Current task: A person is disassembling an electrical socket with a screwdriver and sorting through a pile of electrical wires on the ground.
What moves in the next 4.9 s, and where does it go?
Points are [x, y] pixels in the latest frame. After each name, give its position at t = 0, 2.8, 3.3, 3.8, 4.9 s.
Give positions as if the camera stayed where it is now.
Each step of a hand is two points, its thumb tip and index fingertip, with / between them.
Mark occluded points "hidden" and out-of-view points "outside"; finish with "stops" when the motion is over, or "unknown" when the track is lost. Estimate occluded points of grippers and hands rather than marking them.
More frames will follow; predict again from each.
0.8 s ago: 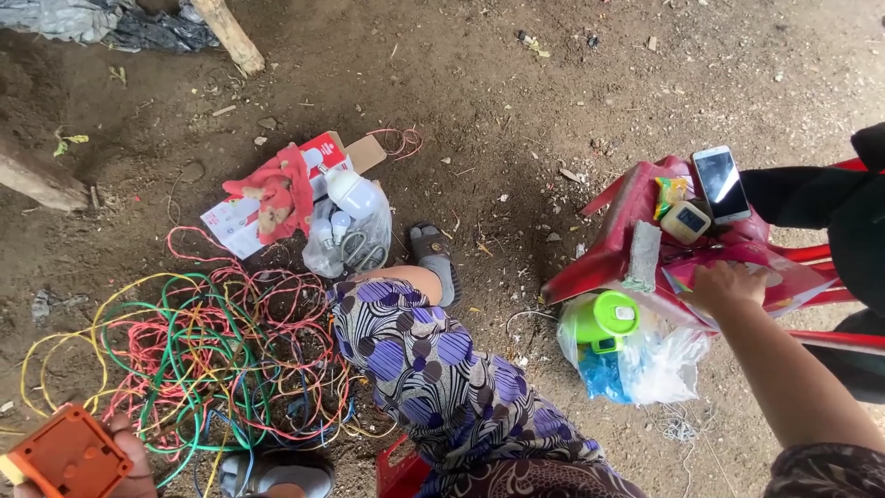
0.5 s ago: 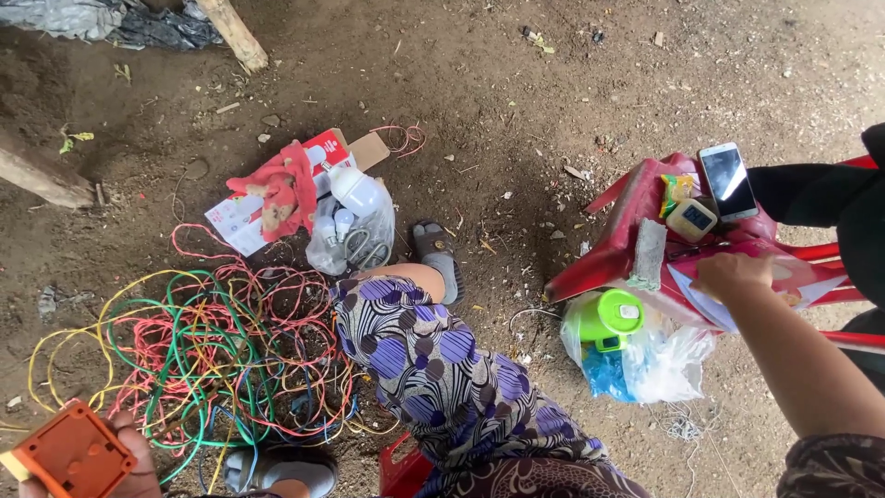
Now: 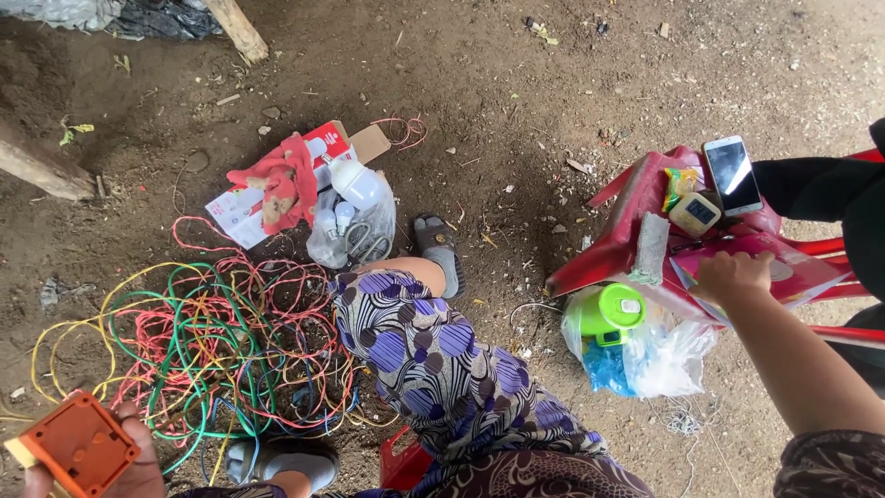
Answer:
orange and cream electrical socket box: [75, 444] [111, 409] [84, 433] outside outside
left hand: [35, 461]/[83, 399] [68, 423]/[107, 377] [52, 449]/[55, 405] outside outside
right hand: [685, 294]/[720, 290] [726, 317]/[704, 283] unknown

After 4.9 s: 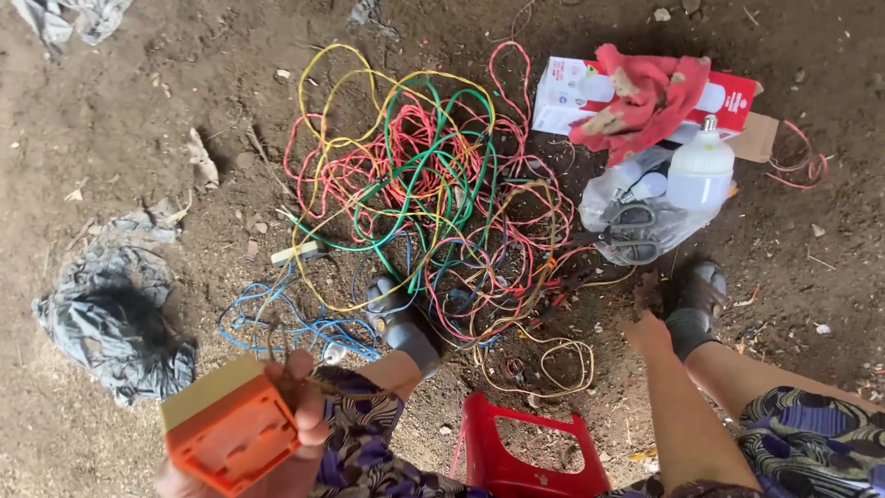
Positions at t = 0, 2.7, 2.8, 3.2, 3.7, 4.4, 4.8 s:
orange and cream electrical socket box: [230, 425] hidden [306, 351] [287, 382] [261, 392] [290, 382] [320, 358]
orange and black screwdriver: hidden [667, 254] [667, 250] [670, 256] [670, 256] [670, 256] [657, 274]
right hand: [620, 322]/[642, 313] [661, 271]/[685, 267] [644, 271]/[661, 268] [544, 321]/[534, 295] [555, 320]/[549, 311] [650, 289]/[661, 261] [655, 278]/[670, 268]

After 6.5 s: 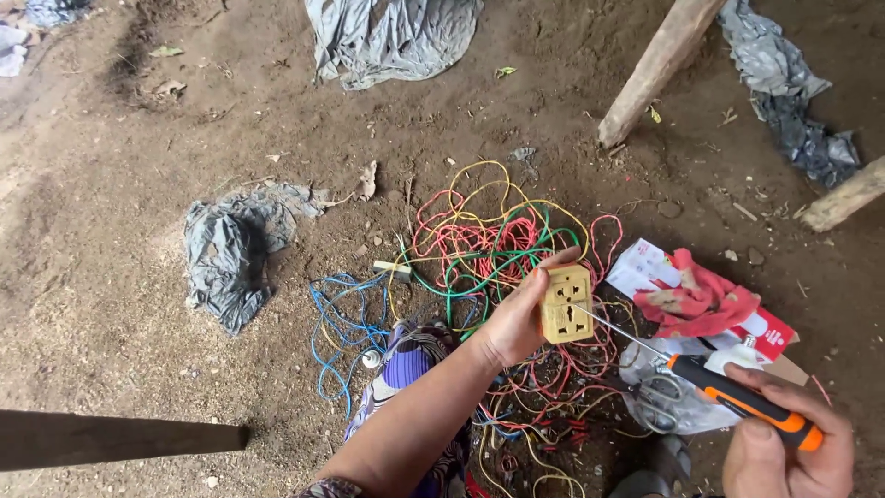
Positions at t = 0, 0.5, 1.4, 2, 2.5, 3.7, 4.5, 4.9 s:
orange and cream electrical socket box: [566, 303] [541, 302] [528, 302] [527, 309] [518, 306] [526, 314] [525, 319] [519, 316]
orange and black screwdriver: [698, 375] [677, 372] [653, 394] [645, 400] [635, 382] [641, 418] [611, 411] [598, 406]
left hand: [542, 270]/[578, 251] [534, 291]/[549, 248] [498, 272]/[536, 252] [505, 282]/[537, 261] [485, 265]/[529, 256] [497, 284]/[534, 275] [493, 283]/[533, 286] [483, 268]/[537, 283]
right hand: [756, 408]/[769, 393] [740, 413]/[750, 384] [726, 414]/[663, 431] [687, 455]/[668, 417] [673, 427]/[694, 399] [688, 469]/[681, 455] [628, 467]/[633, 408] [621, 452]/[606, 441]

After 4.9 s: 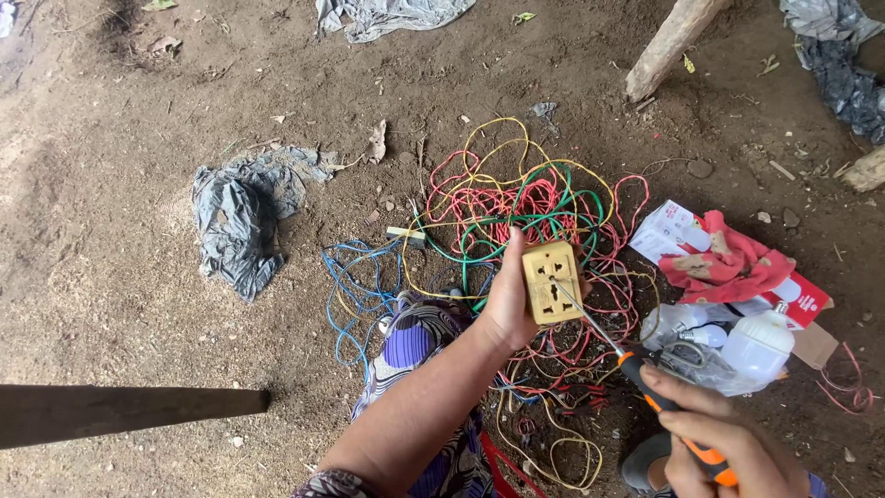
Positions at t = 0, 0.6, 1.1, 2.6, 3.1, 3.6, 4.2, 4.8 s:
orange and cream electrical socket box: [552, 282] [558, 287] [566, 291] [560, 294] [559, 304] [559, 313] [556, 318] [559, 305]
orange and black screwdriver: [644, 379] [679, 385] [680, 373] [664, 388] [659, 395] [657, 400] [645, 402] [685, 349]
left hand: [512, 230]/[572, 246] [518, 231]/[582, 251] [531, 237]/[582, 252] [550, 272]/[565, 260] [553, 272]/[568, 268] [559, 275]/[566, 278] [567, 262]/[579, 295] [548, 242]/[572, 271]
right hand: [676, 429]/[661, 418] [723, 428]/[750, 401] [721, 409]/[757, 391] [693, 434]/[706, 406] [685, 444]/[694, 414] [679, 443]/[694, 418] [692, 451]/[673, 460] [729, 379]/[761, 362]

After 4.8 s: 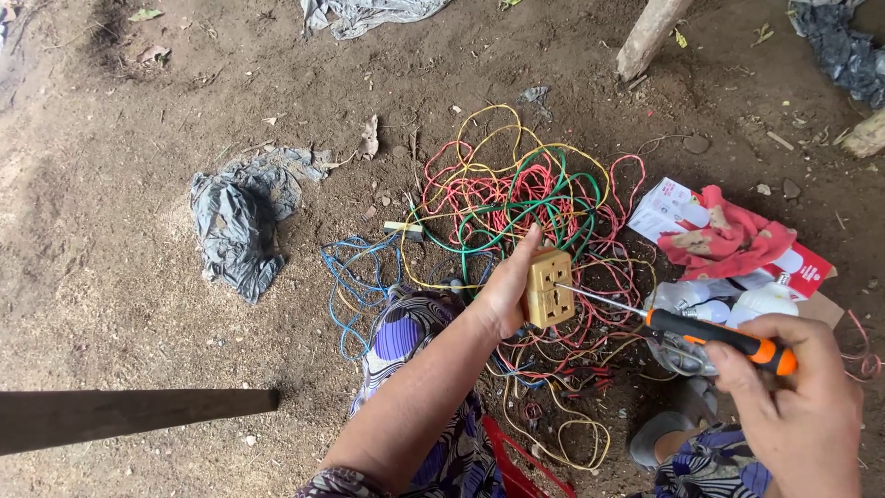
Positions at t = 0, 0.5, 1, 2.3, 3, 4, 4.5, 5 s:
orange and cream electrical socket box: [550, 288] [556, 292] [554, 292] [557, 290] [559, 291] [580, 299] [577, 289] [587, 307]
orange and black screwdriver: [675, 324] [672, 330] [668, 329] [683, 315] [685, 309] [617, 330] [621, 326] [745, 356]
left hand: [535, 225]/[563, 253] [544, 230]/[569, 259] [540, 230]/[564, 255] [536, 231]/[567, 257] [535, 231]/[568, 256] [540, 242]/[589, 263] [537, 241]/[591, 255] [549, 248]/[613, 276]
right hand: [719, 350]/[751, 331] [720, 371]/[760, 327] [720, 358]/[724, 343] [709, 339]/[740, 313] [722, 328]/[803, 283] [567, 329]/[618, 297] [568, 323]/[611, 290] outside

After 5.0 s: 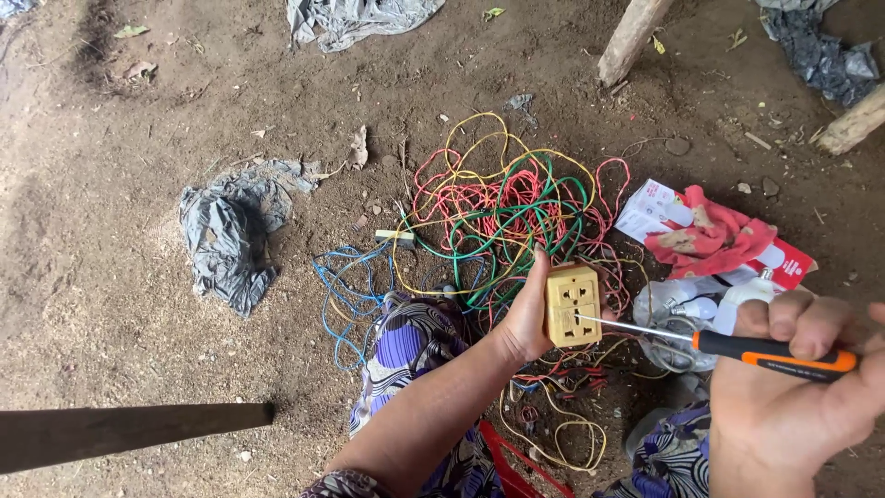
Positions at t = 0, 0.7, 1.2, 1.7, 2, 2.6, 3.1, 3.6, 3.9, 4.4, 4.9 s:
orange and cream electrical socket box: [573, 306] [566, 296] [555, 285] [555, 287] [559, 289] [547, 283] [551, 293] [547, 296] [555, 311] [540, 290] [531, 291]
orange and black screwdriver: [719, 344] [670, 345] [662, 331] [680, 337] [677, 358] [646, 349] [660, 347] [650, 362] [668, 378] [665, 329] [653, 349]
left hand: [534, 249]/[597, 275] [545, 258]/[579, 264] [515, 241]/[566, 250] [507, 240]/[572, 252] [515, 249]/[572, 256] [512, 250]/[559, 251] [526, 258]/[564, 266] [526, 258]/[568, 271] [552, 263]/[584, 295] [525, 245]/[559, 266] [525, 248]/[544, 263]
right hand: outside/[849, 341] [705, 353]/[765, 316] [689, 347]/[729, 332] [718, 350]/[749, 339] [701, 387]/[746, 372] [661, 369]/[687, 349] [686, 374]/[689, 348] [681, 413]/[670, 380] [697, 435]/[678, 408] [733, 338]/[726, 325] [688, 398]/[699, 349]

